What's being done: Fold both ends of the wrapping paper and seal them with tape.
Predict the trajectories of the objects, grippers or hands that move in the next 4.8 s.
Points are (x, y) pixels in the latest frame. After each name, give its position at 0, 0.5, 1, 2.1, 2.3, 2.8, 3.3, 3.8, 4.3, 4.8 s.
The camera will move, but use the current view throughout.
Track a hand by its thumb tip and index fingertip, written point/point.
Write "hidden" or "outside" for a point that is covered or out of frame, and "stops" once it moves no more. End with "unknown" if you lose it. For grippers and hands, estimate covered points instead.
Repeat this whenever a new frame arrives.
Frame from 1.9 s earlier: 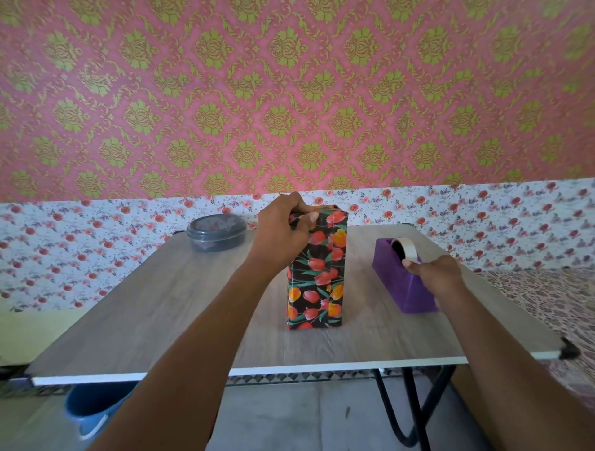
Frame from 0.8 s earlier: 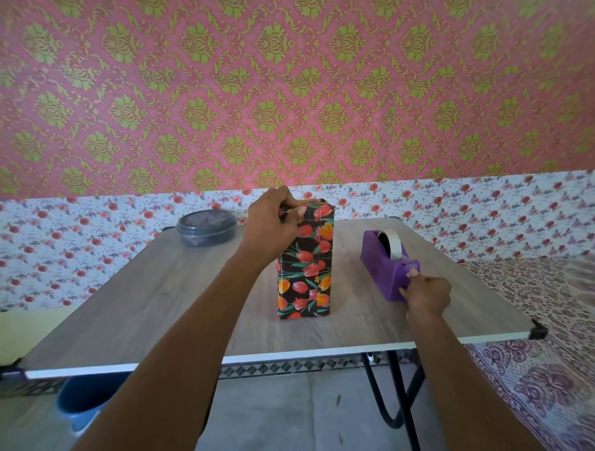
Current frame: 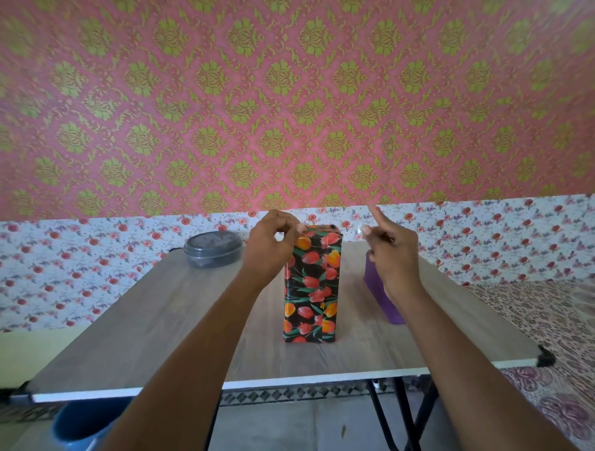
box wrapped in tulip paper: (312, 285) (315, 286) (316, 288) (315, 287) (311, 286) (303, 271) (305, 304) (301, 301) (311, 299) (299, 301)
purple tape dispenser: (377, 286) (377, 286) (377, 286) (377, 286) (377, 286) (377, 286) (377, 286) (377, 286) (386, 282) (406, 280)
piece of clear tape: (361, 231) (317, 219) hidden hidden hidden hidden hidden hidden hidden hidden
left hand: (301, 225)/(301, 232) (302, 241)/(298, 243) (303, 237)/(300, 234) (302, 238)/(298, 238) (293, 234)/(304, 228) (263, 233)/(270, 232) (270, 302)/(274, 284) (257, 285)/(263, 285) (309, 291)/(306, 275) (415, 316)/(401, 301)
right hand: (363, 229)/(372, 205) (321, 225)/(328, 219) (319, 231)/(322, 229) (315, 232)/(327, 231) (333, 229)/(332, 225) (296, 292)/(311, 229) (311, 304)/(319, 290) (341, 282)/(334, 278) (387, 286)/(396, 277) (404, 298)/(419, 290)

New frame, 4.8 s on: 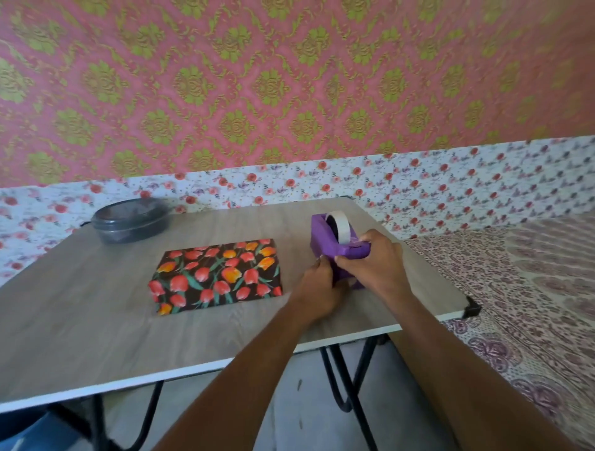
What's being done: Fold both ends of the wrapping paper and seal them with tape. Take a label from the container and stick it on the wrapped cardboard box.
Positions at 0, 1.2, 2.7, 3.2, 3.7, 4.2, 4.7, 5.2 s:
box wrapped in tulip paper: (217, 275) (231, 270) (292, 257) stops
purple tape dispenser: (337, 242) (376, 244) stops
clear round plastic container: (132, 230) (132, 230) (129, 232) (88, 309) (90, 314) (98, 315) (114, 302) (97, 302)
round grey lid: (130, 213) (130, 213) (126, 213) (87, 272) (67, 279) (73, 278) (78, 273) (81, 272)
left hand: (348, 279)/(336, 264) (201, 287)/(160, 262) (108, 219)/(109, 222) (43, 292)/(42, 291) (102, 301)/(94, 287) (93, 302)/(91, 298) (124, 299)/(97, 287) (107, 296)/(91, 297)
right hand: (336, 261)/(353, 251) (250, 271)/(268, 256) (149, 212)/(168, 206) (146, 282)/(157, 275) (138, 300)/(134, 299) (144, 301)/(137, 300) (145, 290)/(140, 290) (142, 300)/(146, 291)

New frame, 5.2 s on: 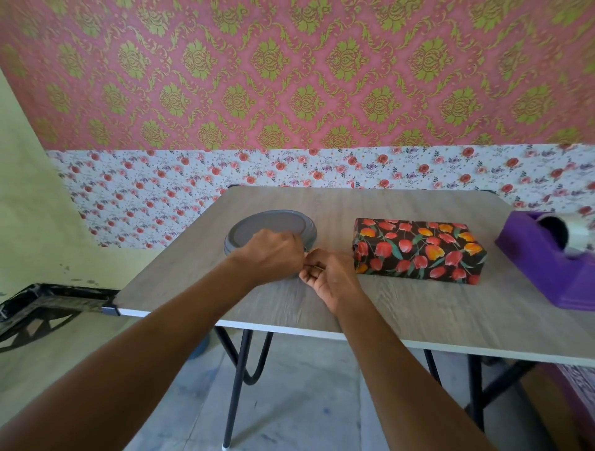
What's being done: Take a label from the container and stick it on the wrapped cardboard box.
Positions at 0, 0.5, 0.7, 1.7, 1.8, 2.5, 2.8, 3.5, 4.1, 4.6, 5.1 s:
clear round plastic container: (275, 259) (275, 251) (278, 247) (293, 248) (292, 246) (291, 243) (286, 239) stops
round grey lid: (271, 232) (266, 194) (216, 202) (197, 258) stops
white floral-edged label: hidden hidden hidden (279, 238) (282, 237) (283, 226) (310, 250) (326, 265) (314, 274) (314, 272) (315, 282)
left hand: (277, 255)/(271, 253) (283, 204)/(275, 196) (194, 173)/(190, 185) (278, 242)/(283, 232) (271, 241)/(280, 229) (273, 223)/(269, 230) (298, 255)/(291, 263) (306, 280)/(308, 270) (304, 277)/(292, 269) (305, 271)/(298, 272) (309, 279)/(302, 278)
right hand: (302, 264)/(309, 257) (300, 256)/(302, 255) (304, 257)/(305, 256) (307, 246)/(309, 266) (306, 246)/(309, 266) (315, 245)/(317, 259) (335, 242)/(326, 257) (334, 268)/(338, 265) (328, 272)/(330, 263) (322, 273)/(332, 272) (318, 275)/(324, 271)

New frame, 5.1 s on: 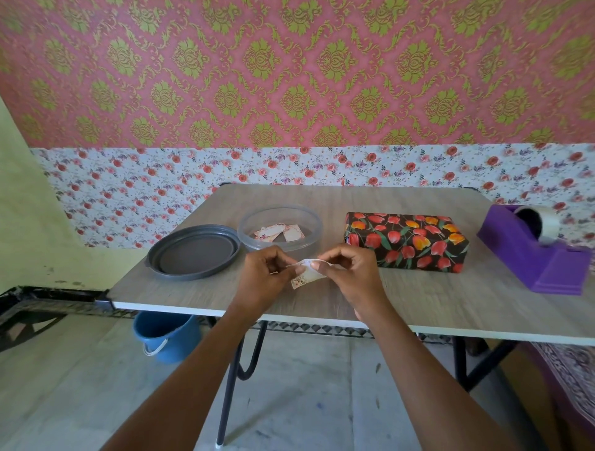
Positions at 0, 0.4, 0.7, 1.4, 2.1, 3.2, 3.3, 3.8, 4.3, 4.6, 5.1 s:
white floral-edged label: (309, 272) (308, 263) (310, 258) (307, 261) (313, 275) (328, 278) (326, 278) (314, 276) (311, 275) (312, 278) (310, 283)
left hand: (303, 269)/(296, 268) (290, 267)/(292, 265) (285, 267)/(288, 268) (295, 262)/(293, 255) (306, 259)/(306, 248) (313, 257)/(318, 255) (312, 256)/(316, 255) (310, 254)/(313, 250) (307, 257)/(316, 249) (312, 257)/(315, 253) (313, 264)/(316, 262)
right hand: (312, 264)/(317, 261) (318, 269)/(328, 269) (320, 268)/(333, 269) (320, 263)/(320, 259) (323, 257)/(322, 252) (323, 259)/(322, 248) (320, 260)/(324, 246) (327, 257)/(332, 250) (329, 256)/(329, 251) (326, 258)/(329, 252) (323, 265)/(331, 258)

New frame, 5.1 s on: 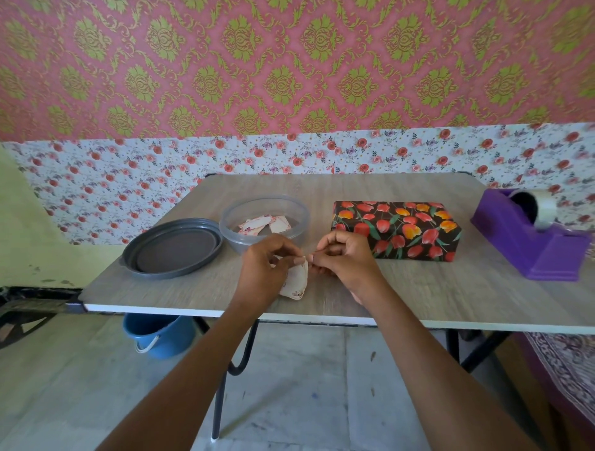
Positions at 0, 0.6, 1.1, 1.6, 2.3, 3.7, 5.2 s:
white floral-edged label: (295, 278) (299, 280) (297, 282) (302, 277) (286, 253) (301, 228) (363, 189)
white label backing paper: hidden hidden hidden hidden (305, 259) (306, 274) (271, 264)
left hand: (298, 257)/(300, 256) (287, 259)/(295, 257) (295, 261)/(299, 258) (288, 261)/(300, 260) (265, 247)/(272, 246) (309, 245)/(302, 211) (347, 183)/(342, 186)
right hand: (308, 259)/(316, 251) (311, 260)/(334, 256) (308, 259)/(334, 253) (315, 257)/(342, 252) (329, 263)/(345, 260) (333, 261)/(337, 257) (381, 181)/(382, 183)

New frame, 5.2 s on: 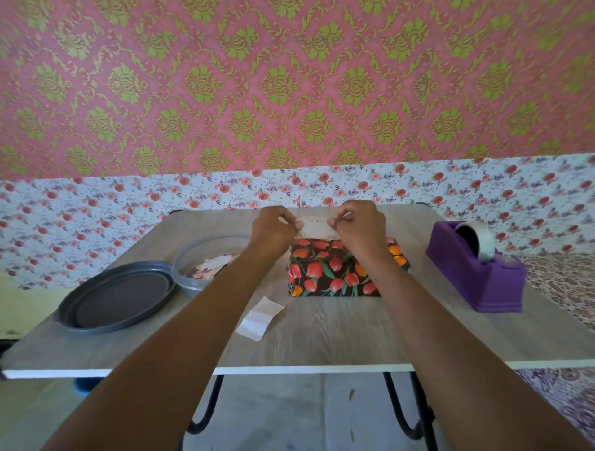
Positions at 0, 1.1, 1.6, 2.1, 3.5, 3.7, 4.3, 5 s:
white floral-edged label: (315, 227) (316, 244) stops
left hand: (300, 221)/(295, 225) (300, 234)/(292, 241) (299, 238)/(294, 246) (290, 239)/(303, 237) (300, 237)/(301, 254) (294, 243)/(301, 253) (293, 245)/(299, 251) (289, 245)/(294, 239)
right hand: (332, 219)/(333, 221) (330, 230)/(341, 234) (332, 232)/(342, 236) (337, 233)/(350, 225) (316, 243)/(335, 255) (323, 244)/(328, 243) (339, 244)/(344, 243) (337, 241)/(338, 240)

